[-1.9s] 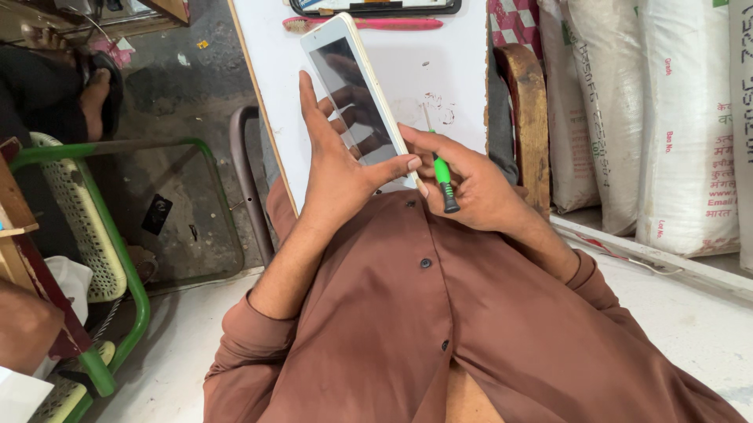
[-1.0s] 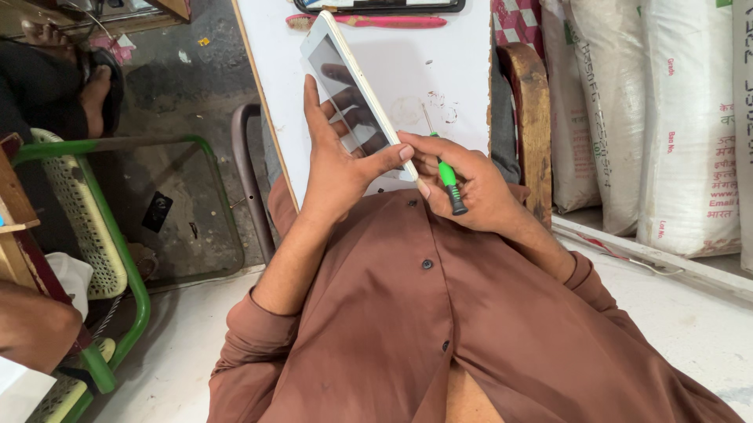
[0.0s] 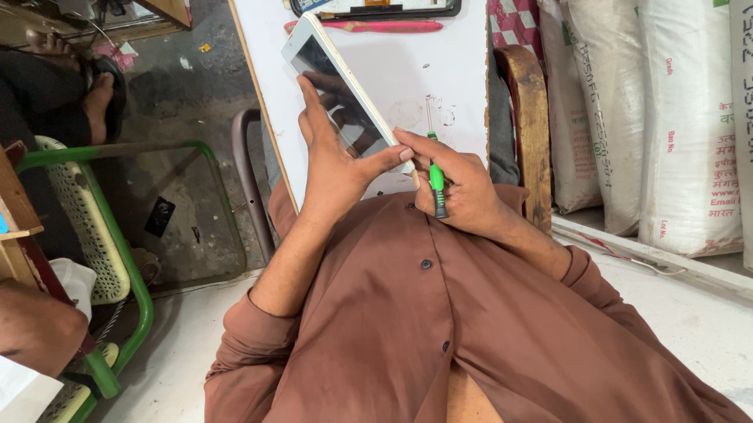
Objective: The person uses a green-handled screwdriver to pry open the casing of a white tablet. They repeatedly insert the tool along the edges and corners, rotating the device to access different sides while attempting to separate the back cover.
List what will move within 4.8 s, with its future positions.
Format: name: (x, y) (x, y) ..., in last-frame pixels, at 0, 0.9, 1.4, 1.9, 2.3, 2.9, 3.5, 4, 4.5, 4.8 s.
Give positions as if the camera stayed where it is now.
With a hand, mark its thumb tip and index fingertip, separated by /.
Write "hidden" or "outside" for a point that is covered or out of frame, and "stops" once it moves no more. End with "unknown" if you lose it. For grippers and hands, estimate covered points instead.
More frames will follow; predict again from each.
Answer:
white tablet: (346, 93) (346, 92) (353, 96) (345, 97) (341, 96) (337, 95) (345, 96) (345, 120) stops
green-handled screwdriver: (437, 176) (440, 169) (449, 172) (447, 168) (448, 167) (441, 164) (453, 177) (441, 182) (456, 182) (460, 180)
left hand: (411, 154)/(296, 80) (413, 154)/(294, 81) (415, 168)/(306, 82) (412, 155)/(292, 74) (412, 151)/(287, 76) (404, 148)/(276, 84) (389, 144)/(295, 76) (326, 129)/(353, 103) (287, 127)/(356, 100) (289, 125)/(361, 101)
right hand: (421, 180)/(400, 130) (419, 175)/(409, 126) (424, 182)/(408, 142) (424, 175)/(409, 134) (425, 169)/(413, 128) (416, 164)/(410, 125) (421, 181)/(408, 142) (398, 200)/(397, 147) (412, 194)/(411, 162) (419, 179)/(412, 154)

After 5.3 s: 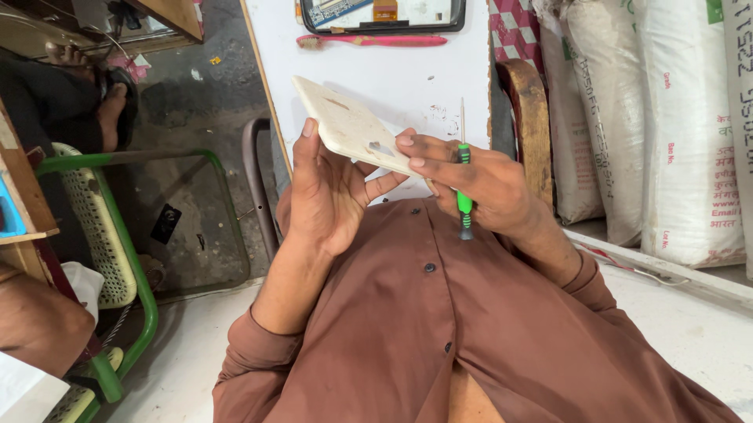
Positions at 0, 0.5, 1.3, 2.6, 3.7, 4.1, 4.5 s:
white tablet: (353, 127) (342, 120) (390, 116) (396, 133) stops
green-handled screwdriver: (465, 182) (446, 184) (475, 170) (476, 185) (470, 190) stops
left hand: (304, 122)/(367, 111) (291, 110)/(258, 61) (416, 137)/(354, 42) (430, 177)/(356, 74) (433, 176)/(380, 89) (434, 176)/(387, 96) (431, 176)/(381, 97)
right hand: (432, 172)/(415, 156) (421, 179)/(399, 158) (441, 160)/(434, 127) (442, 190)/(439, 147) (437, 184)/(435, 145) (439, 184)/(434, 146) (433, 183)/(434, 143)

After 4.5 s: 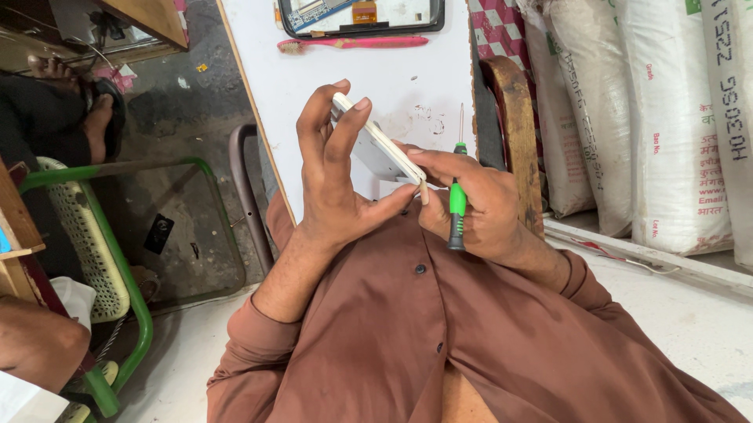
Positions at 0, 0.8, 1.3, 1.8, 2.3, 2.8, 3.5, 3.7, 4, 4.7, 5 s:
white tablet: (375, 141) (344, 132) (345, 131) (349, 132) (350, 133) (352, 134) (343, 135) (344, 134) (346, 134) (350, 137) (358, 147)
green-handled screwdriver: (458, 193) (442, 189) (431, 185) (427, 188) (428, 191) (428, 193) (417, 185) (419, 186) (420, 187) (423, 196) (441, 203)
left hand: (419, 181)/(363, 107) (391, 170)/(313, 91) (384, 172)/(319, 95) (393, 174)/(323, 93) (399, 178)/(323, 100) (400, 179)/(325, 102) (386, 169)/(306, 96) (388, 169)/(309, 95) (388, 166)/(312, 94) (397, 179)/(320, 100) (410, 192)/(333, 103)
right hand: (420, 189)/(419, 149) (405, 193)/(397, 155) (394, 186)/(384, 150) (395, 182)/(385, 141) (398, 179)/(388, 140) (397, 181)/(393, 143) (389, 178)/(381, 137) (395, 177)/(382, 139) (393, 175)/(384, 139) (395, 184)/(390, 149) (415, 200)/(400, 160)

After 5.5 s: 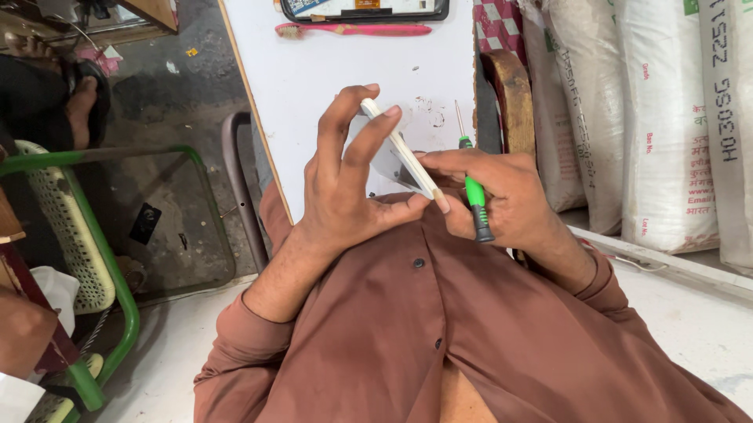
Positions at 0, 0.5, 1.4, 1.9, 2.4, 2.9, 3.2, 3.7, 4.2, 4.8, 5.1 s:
white tablet: (398, 149) (397, 150) (398, 155) (404, 152) (406, 156) (408, 157) stops
green-handled screwdriver: (473, 188) (467, 194) (473, 180) (472, 176) (475, 178) (492, 165) (484, 166) (488, 163) stops
left hand: (439, 196)/(392, 110) (445, 191)/(379, 97) (449, 179)/(390, 101) (451, 185)/(407, 108) (448, 192)/(416, 105) (446, 195)/(418, 109) (452, 204)/(423, 116) (443, 208)/(437, 123) (444, 205)/(438, 122) (447, 203)/(434, 130) (447, 207)/(434, 131)
right hand: (440, 195)/(426, 154) (447, 192)/(429, 148) (445, 182)/(431, 138) (446, 186)/(433, 135) (446, 183)/(438, 133) (447, 161)/(443, 117) (448, 169)/(438, 123) (454, 166)/(448, 123) (454, 167)/(448, 126) (450, 163)/(445, 127) (453, 159)/(448, 130)

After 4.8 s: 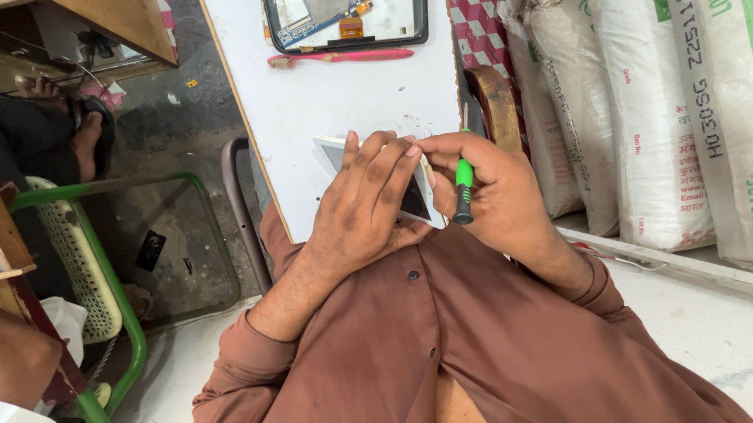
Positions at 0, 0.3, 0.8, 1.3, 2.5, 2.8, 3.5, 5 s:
white tablet: (391, 179) (393, 179) (389, 176) (388, 174) (404, 176) (401, 174) (390, 205) (351, 184)
green-handled screwdriver: (465, 173) (468, 172) (468, 167) (470, 161) (477, 181) (497, 179) (474, 161) (458, 193)
left hand: (433, 215)/(412, 148) (433, 219)/(411, 149) (435, 215)/(410, 147) (421, 219)/(421, 145) (441, 227)/(430, 151) (430, 231)/(440, 147) (420, 252)/(389, 159) (271, 174)/(291, 139)
right hand: (430, 177)/(422, 144) (434, 174)/(427, 147) (435, 173)/(421, 137) (435, 173)/(425, 135) (442, 178)/(438, 151) (460, 177)/(460, 151) (450, 164)/(432, 154) (435, 195)/(414, 176)

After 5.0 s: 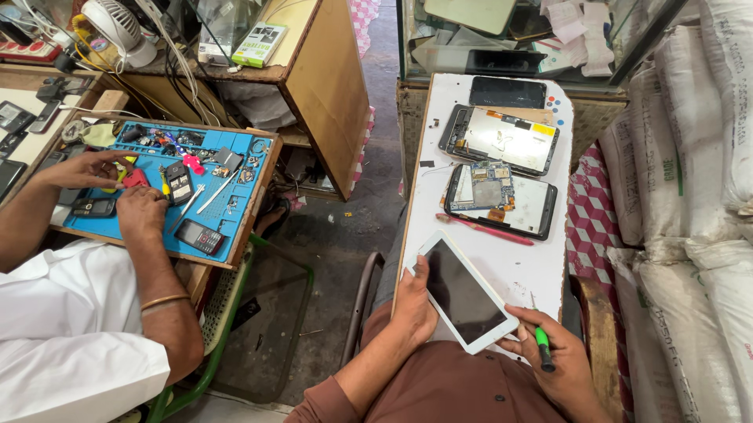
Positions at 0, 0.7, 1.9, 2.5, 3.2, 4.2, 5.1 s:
white tablet: (461, 293) (465, 294) (459, 292) (458, 296) (457, 295) (454, 297) (450, 304)
green-handled screwdriver: (541, 337) (535, 353) (524, 353) (516, 361) (516, 363) (514, 356) (554, 333)
left hand: (419, 258)/(432, 247) (480, 296)/(429, 235) (442, 251)/(435, 253) (447, 253)/(437, 257) (444, 254)/(437, 260) (441, 257)/(439, 261) (422, 278)/(423, 276)
right hand: (522, 330)/(508, 310) (512, 346)/(504, 323) (504, 351)/(492, 322) (500, 357)/(490, 329) (499, 358)/(490, 329) (487, 357)/(487, 330) (539, 329)/(532, 326)

